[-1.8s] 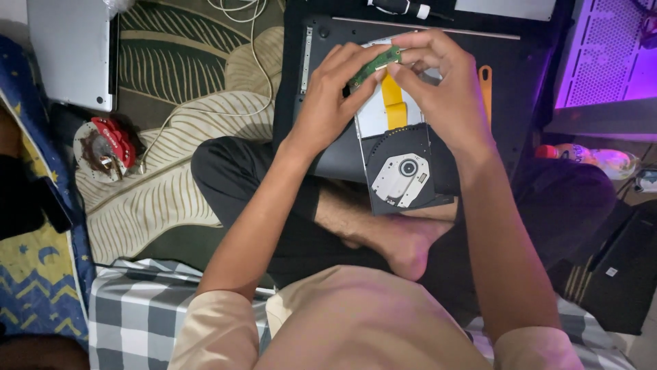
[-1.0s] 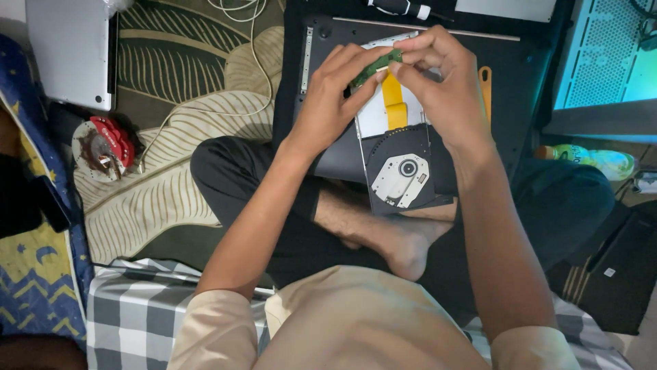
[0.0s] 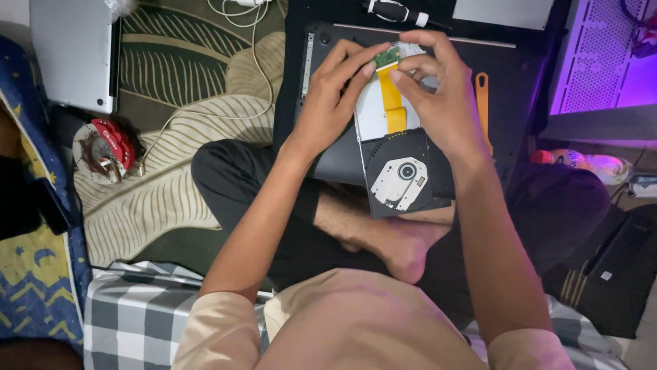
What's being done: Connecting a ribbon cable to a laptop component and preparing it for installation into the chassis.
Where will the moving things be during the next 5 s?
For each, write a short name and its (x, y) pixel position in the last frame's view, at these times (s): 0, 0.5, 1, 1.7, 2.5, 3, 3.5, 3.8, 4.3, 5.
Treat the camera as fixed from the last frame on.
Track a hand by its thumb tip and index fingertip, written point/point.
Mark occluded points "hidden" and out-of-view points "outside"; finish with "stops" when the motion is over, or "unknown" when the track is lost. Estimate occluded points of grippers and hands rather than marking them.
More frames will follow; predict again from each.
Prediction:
opened optical drive with yellow ribbon cable: (396, 137) (396, 137) (396, 136) (397, 135) (394, 134) (395, 135) (390, 134) (380, 143) stops
left hand: (371, 69)/(385, 43) (372, 68)/(385, 47) (370, 70)/(383, 46) (372, 68)/(385, 43) (366, 67)/(378, 44) (366, 79)/(360, 48) (364, 71)/(351, 51) (365, 73)/(354, 58) (365, 74)/(349, 58) (369, 79)/(355, 55)
right hand: (391, 72)/(400, 42) (390, 73)/(403, 40) (388, 72)/(403, 45) (388, 70)/(408, 43) (395, 45)/(396, 26) (396, 55)/(389, 43) (410, 48)/(403, 45) (410, 63)/(409, 53) (400, 83)/(396, 73) (377, 122)/(387, 89)

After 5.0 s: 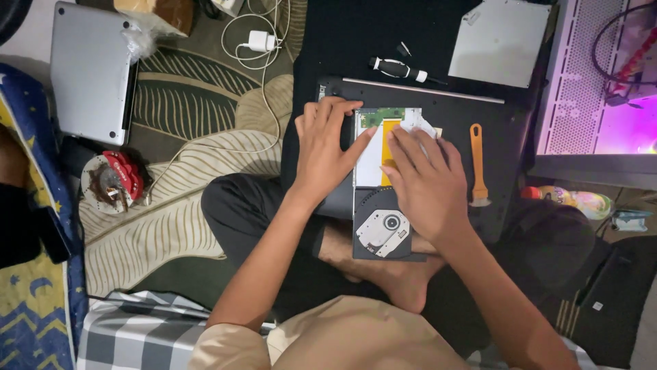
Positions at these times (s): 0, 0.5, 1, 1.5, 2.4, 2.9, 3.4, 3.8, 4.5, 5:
left hand: (375, 131)/(363, 110) (375, 130)/(361, 111) (373, 129)/(360, 109) (374, 130)/(360, 110) (377, 136)/(366, 118) (377, 137)/(367, 118) (372, 135)/(375, 109) (374, 134)/(374, 119) (372, 134)/(365, 118) (374, 131)/(365, 114)
right hand: (382, 167)/(391, 139) (382, 165)/(387, 136) (377, 196)/(384, 156) (382, 178)/(387, 146) (392, 188)/(399, 157) (408, 159)/(406, 130) (409, 157)/(407, 129) stops

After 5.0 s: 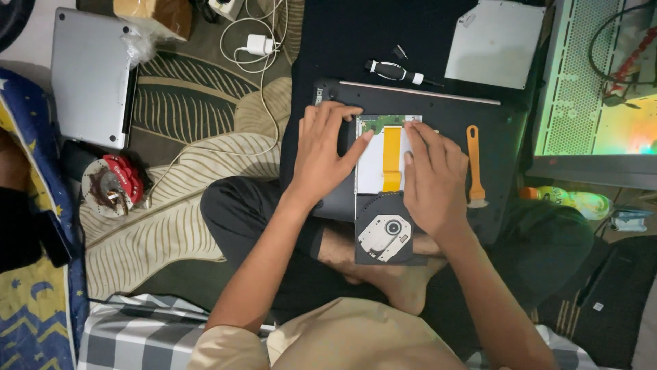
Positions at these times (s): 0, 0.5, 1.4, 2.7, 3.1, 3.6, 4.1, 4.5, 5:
black and white screwdriver: (396, 72) (396, 72) (478, 9) (529, 84) (537, 66) (536, 32) (480, 137) (461, 147) (462, 153)
left hand: (370, 135)/(361, 118) (373, 134)/(359, 119) (372, 132)/(358, 110) (376, 129)/(360, 115) (375, 127)/(362, 115) (373, 130)/(360, 111) (365, 128)/(361, 111) (400, 163)/(399, 145) (402, 160)/(401, 154)
right hand: (408, 159)/(405, 128) (414, 154)/(404, 127) (472, 18)/(487, 1) (509, 80)/(525, 68) (533, 69)/(537, 52) (530, 31)/(533, 18) (484, 141)/(462, 126) (470, 154)/(509, 130) (455, 157)/(519, 135)

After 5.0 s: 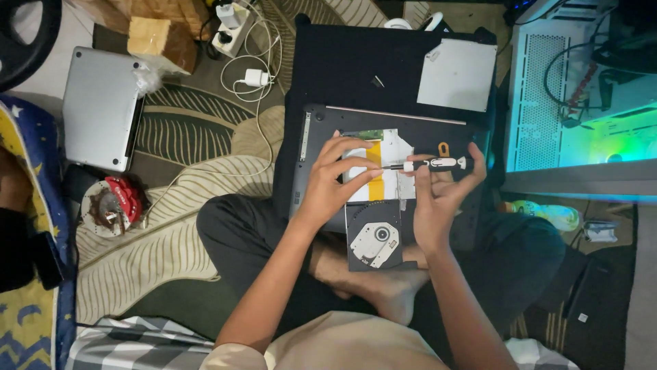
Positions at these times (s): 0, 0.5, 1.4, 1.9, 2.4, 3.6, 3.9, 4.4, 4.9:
small green circuit board: (368, 135) (368, 135) (368, 135) (368, 135) (368, 135) (370, 143) stops
black and white screwdriver: (431, 164) (430, 168) (427, 172) (423, 174) (432, 142) (407, 128) (410, 136) (412, 137) (409, 141)
left hand: (381, 172)/(379, 167) (381, 173)/(378, 170) (382, 174)/(378, 170) (381, 175)/(377, 172) (374, 164)/(355, 125) (361, 152)/(359, 130) (365, 153)/(362, 134) stops
right hand: (427, 169)/(478, 148) (425, 174)/(476, 153) (424, 177)/(477, 158) (412, 176)/(471, 161) (410, 151)/(475, 132) (404, 144)/(422, 111) (391, 143)/(425, 112) (395, 147)/(424, 118) (388, 148)/(417, 129)

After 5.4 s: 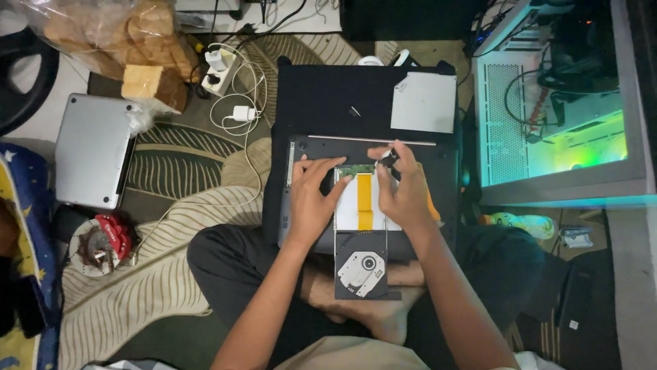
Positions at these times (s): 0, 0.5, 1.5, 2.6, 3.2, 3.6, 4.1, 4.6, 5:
opened optical drive with yellow ribbon cable: (362, 230) (362, 230) (363, 231) (369, 223) (367, 218) stops
black and white screwdriver: (388, 158) (385, 162) (386, 158) (473, 89) (469, 79) (453, 102) (407, 166) stops
left hand: (349, 177)/(344, 159) (350, 177)/(344, 160) (350, 177)/(346, 159) (347, 175)/(339, 160) (360, 184)/(339, 156) (359, 179)/(340, 155) (363, 187)/(354, 178) (360, 183)/(356, 182) (359, 183)/(356, 181)
right hand: (380, 168)/(395, 143) (367, 172)/(394, 144) (375, 166)/(397, 139) (449, 94)/(466, 96) (453, 76)/(465, 72) (435, 99)/(449, 95) (397, 173)/(438, 149) stops

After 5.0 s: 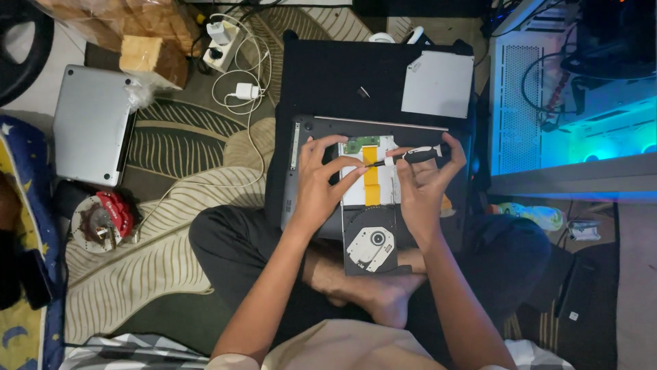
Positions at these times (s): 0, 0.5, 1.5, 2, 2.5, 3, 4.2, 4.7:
black and white screwdriver: (413, 155) (409, 160) (408, 162) (363, 136) (360, 137) (355, 139) (358, 140) (355, 134)
left hand: (365, 168)/(362, 167) (364, 170)/(359, 168) (365, 171)/(361, 152) (355, 162)/(340, 135) stops
right hand: (404, 162)/(449, 138) (399, 168)/(447, 144) (394, 171)/(444, 153) (361, 149)/(374, 120) (354, 152)/(364, 120) (359, 153)/(361, 127) (350, 152)/(361, 120) (354, 149)/(360, 115)

